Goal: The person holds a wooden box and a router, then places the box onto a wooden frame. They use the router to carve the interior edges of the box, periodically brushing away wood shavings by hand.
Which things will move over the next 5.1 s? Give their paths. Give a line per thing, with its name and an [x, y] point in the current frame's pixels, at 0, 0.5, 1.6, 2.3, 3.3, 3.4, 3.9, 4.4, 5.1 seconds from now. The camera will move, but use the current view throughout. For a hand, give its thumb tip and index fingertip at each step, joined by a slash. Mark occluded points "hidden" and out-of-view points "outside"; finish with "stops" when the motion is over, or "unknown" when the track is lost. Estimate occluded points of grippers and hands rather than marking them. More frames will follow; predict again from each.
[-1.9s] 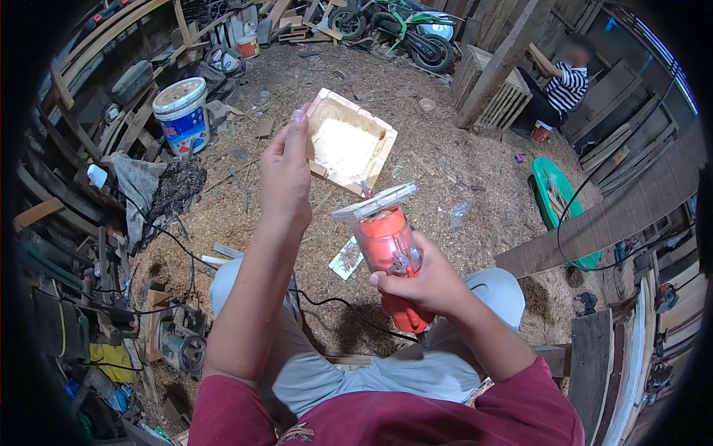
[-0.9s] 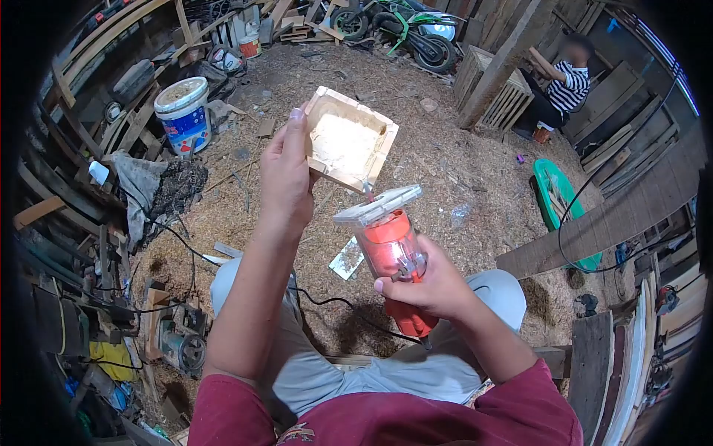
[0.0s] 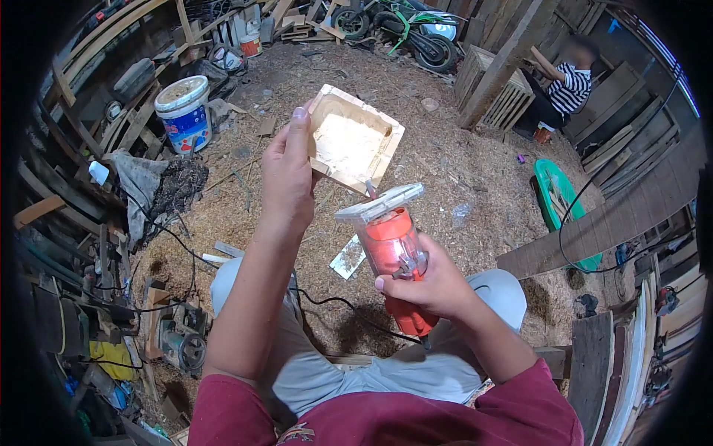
small square wooden box: [353, 138] [353, 139] [351, 139] [350, 140] [339, 135] [335, 133] [290, 135] [116, 313] [107, 409]
orange trim router with clear base: [397, 254] [395, 255] [393, 255] [392, 256] [396, 257] [397, 255] [404, 278] [285, 394] outside
left hand: [298, 110]/[322, 113] [299, 110]/[324, 114] [298, 110]/[322, 112] [298, 114]/[317, 109] [299, 109]/[309, 116] [297, 110]/[310, 117] [241, 119]/[255, 125] [68, 326]/[88, 315] unknown
right hand: [377, 285]/[389, 248] [376, 285]/[389, 247] [373, 285]/[386, 248] [373, 285]/[386, 248] [376, 277]/[388, 247] [377, 273]/[387, 246] [380, 310]/[386, 261] [292, 427]/[243, 371] outside/[214, 436]

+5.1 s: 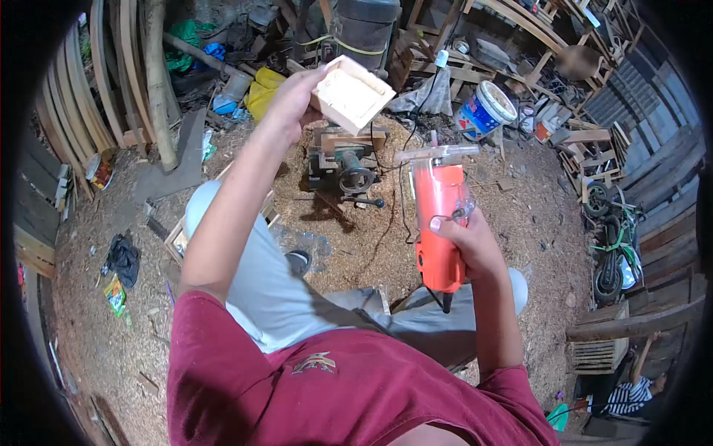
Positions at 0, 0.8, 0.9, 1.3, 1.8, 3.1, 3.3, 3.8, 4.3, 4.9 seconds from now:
small square wooden box: [353, 95] [247, 182] [250, 188] [257, 187] stops
orange trim router with clear base: [441, 215] [307, 194] [302, 201] [291, 215] [298, 223] stops
left hand: [324, 71]/[328, 79] [227, 179]/[229, 172] [232, 189]/[231, 182] [243, 187]/[236, 176] [245, 184]/[240, 169] [243, 189]/[241, 170] stops
right hand: [432, 224]/[428, 206] [295, 203]/[298, 189] [290, 209]/[293, 197] [282, 221]/[285, 212] [289, 231]/[291, 221] [284, 227]/[288, 219] stops

